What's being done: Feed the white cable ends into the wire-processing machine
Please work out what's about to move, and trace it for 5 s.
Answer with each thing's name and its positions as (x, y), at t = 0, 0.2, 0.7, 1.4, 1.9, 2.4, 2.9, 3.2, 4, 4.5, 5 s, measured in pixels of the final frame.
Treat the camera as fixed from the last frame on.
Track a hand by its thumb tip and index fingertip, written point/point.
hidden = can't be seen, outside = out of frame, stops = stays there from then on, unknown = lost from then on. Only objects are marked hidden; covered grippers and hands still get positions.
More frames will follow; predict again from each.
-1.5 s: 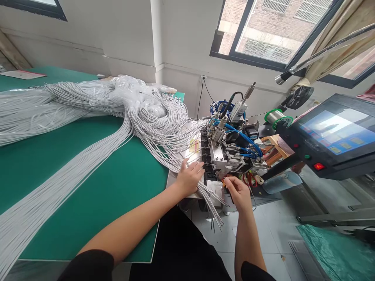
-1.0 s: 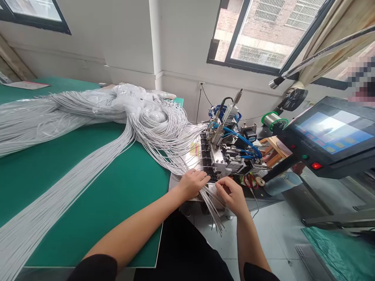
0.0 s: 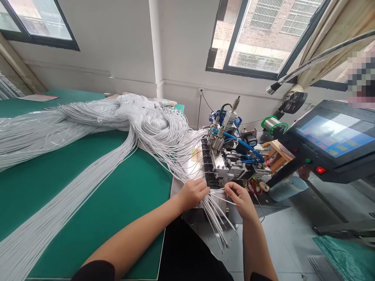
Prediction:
white cable: (217, 190) (215, 190) (216, 186) (215, 183) (216, 183) (212, 173) stops
left hand: (205, 190)/(204, 193) (205, 190)/(205, 192) (206, 187)/(210, 187) (200, 189)/(210, 184) (200, 187)/(210, 181) (201, 187)/(204, 183) (201, 187)/(205, 180) (198, 189)/(204, 180) (201, 185)/(208, 185) stops
right hand: (226, 187)/(225, 192) (222, 186)/(223, 191) (223, 183)/(223, 189) (222, 183)/(225, 189) (224, 186)/(225, 193) (230, 188)/(230, 195) (230, 189)/(229, 195) (230, 190)/(229, 196) (232, 190)/(230, 197) (231, 191)/(230, 200) (230, 201)/(228, 204)

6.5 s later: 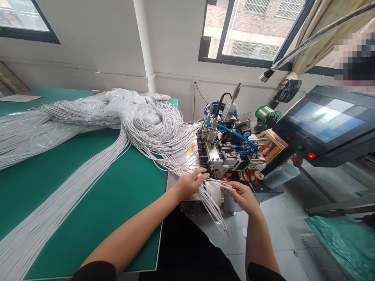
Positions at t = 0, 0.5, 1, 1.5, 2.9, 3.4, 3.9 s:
white cable: (216, 181) (215, 184) (215, 178) (214, 178) (211, 175) stops
left hand: (198, 179)/(207, 175) (202, 180)/(207, 178) (199, 182)/(202, 182) (199, 180)/(206, 178) (197, 180)/(205, 175) stops
right hand: (226, 187)/(222, 189) (225, 189)/(222, 192) (227, 177)/(224, 176) (224, 176)/(220, 176) (216, 174)/(220, 179) (223, 178)/(223, 184) (229, 183)/(228, 187)

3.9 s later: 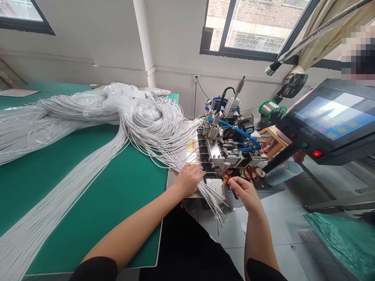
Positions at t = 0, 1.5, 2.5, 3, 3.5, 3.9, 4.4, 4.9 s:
bunch of white cables: (209, 195) (204, 193) (203, 204) (205, 201) (206, 197) stops
white cable: hidden hidden hidden (219, 175) (213, 173) (207, 170) (208, 171) (203, 162)
left hand: (195, 179)/(205, 173) (192, 180)/(203, 172) (202, 181)/(206, 178) (201, 178)/(202, 181) (197, 177)/(207, 176) (195, 175)/(202, 173) (195, 176)/(202, 174) (195, 177)/(201, 170)
right hand: (231, 180)/(229, 185) (229, 194)/(226, 197) (234, 186)/(230, 189) (228, 171)/(226, 175) (226, 168)/(226, 172) (219, 171)/(221, 176) (218, 172)/(222, 177) (225, 176)/(225, 182)

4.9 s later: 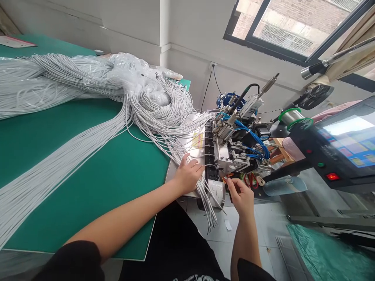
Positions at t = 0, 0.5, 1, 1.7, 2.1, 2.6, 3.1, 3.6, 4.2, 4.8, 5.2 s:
bunch of white cables: (204, 197) (205, 197) (205, 201) (205, 199) (205, 198) (204, 197) (204, 198) (203, 198) (206, 208) (204, 203) (204, 199)
white cable: hidden (216, 189) (218, 178) (216, 175) (214, 173) (213, 174) (212, 174) (212, 174) hidden hidden hidden
white cable: hidden hidden hidden hidden hidden hidden hidden (218, 200) (222, 183) (215, 174) (213, 173)
left hand: (197, 175)/(205, 169) (204, 174)/(209, 173) (204, 175)/(206, 178) (201, 173)/(209, 174) (199, 174)/(208, 173) (196, 174)/(205, 174) (194, 175)/(202, 175) (200, 174)/(208, 173) (206, 180)/(212, 180) (199, 175)/(208, 174) (198, 175)/(206, 172)
right hand: (229, 181)/(227, 186) (223, 194)/(221, 198) (230, 176)/(227, 175) (223, 175)/(223, 178) (222, 174)/(222, 178) (222, 174)/(223, 179) (229, 181)/(227, 186) (229, 211)/(228, 215) (238, 179)/(234, 183) (223, 175)/(222, 179) (222, 174)/(224, 180)

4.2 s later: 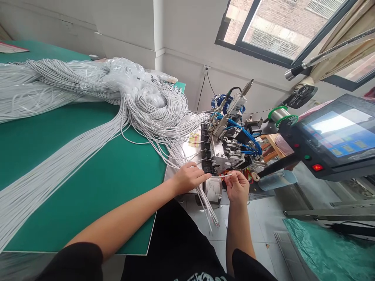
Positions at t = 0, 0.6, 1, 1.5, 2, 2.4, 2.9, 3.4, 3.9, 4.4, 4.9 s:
bunch of white cables: (204, 201) (202, 197) (202, 194) (202, 193) (202, 195) (202, 192) (202, 195) (205, 203) (203, 197) stops
white cable: (218, 177) (212, 169) (210, 169) (210, 169) (210, 170) (207, 161) hidden hidden hidden hidden hidden
white cable: hidden hidden hidden hidden hidden hidden (209, 198) (219, 177) (215, 172) (212, 170) (211, 170)
left hand: (203, 176)/(209, 176) (197, 171)/(205, 170) (196, 172)/(203, 168) (195, 171)/(203, 169) (194, 171)/(202, 170) (194, 171)/(201, 167) (195, 172)/(205, 173) (201, 178)/(210, 177) (196, 172)/(207, 171) (193, 172)/(204, 170) (193, 172)/(202, 170)
right hand: (233, 173)/(230, 177) (219, 171)/(219, 175) (218, 170)/(220, 176) (218, 170)/(220, 176) (218, 169)/(219, 175) (228, 178)/(227, 184) (214, 210)/(217, 217) (229, 175)/(226, 174) (221, 173)/(220, 173) (218, 170)/(220, 176) (220, 171)/(220, 178)

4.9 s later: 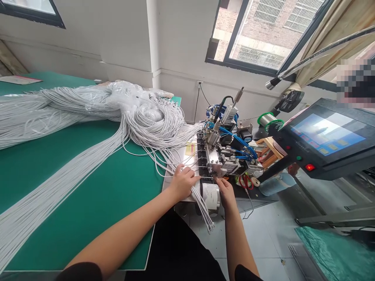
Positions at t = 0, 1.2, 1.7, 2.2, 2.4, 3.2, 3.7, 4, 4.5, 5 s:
bunch of white cables: (201, 203) (201, 210) (200, 218) (200, 221) (201, 214) (200, 205) stops
white cable: (207, 177) (203, 167) hidden hidden hidden hidden hidden hidden hidden hidden
white cable: hidden (207, 203) (225, 198) (220, 190) (216, 187) (209, 181) (208, 177) (208, 177) (208, 176) (203, 167)
left hand: (190, 180)/(199, 178) (200, 189)/(207, 189) (203, 194)/(210, 193) (204, 197)/(210, 191) (205, 193)/(207, 188) (192, 177)/(195, 183) (194, 177)/(201, 177) (191, 177)/(200, 176) stops
right hand: (217, 178)/(218, 185) (212, 209)/(215, 215) (240, 199)/(240, 205) (232, 187)/(229, 186) (229, 182)/(226, 181) (222, 180)/(217, 179) (216, 178)/(215, 181) (215, 177)/(216, 181) (215, 177)/(217, 183) (224, 182)/(223, 189)

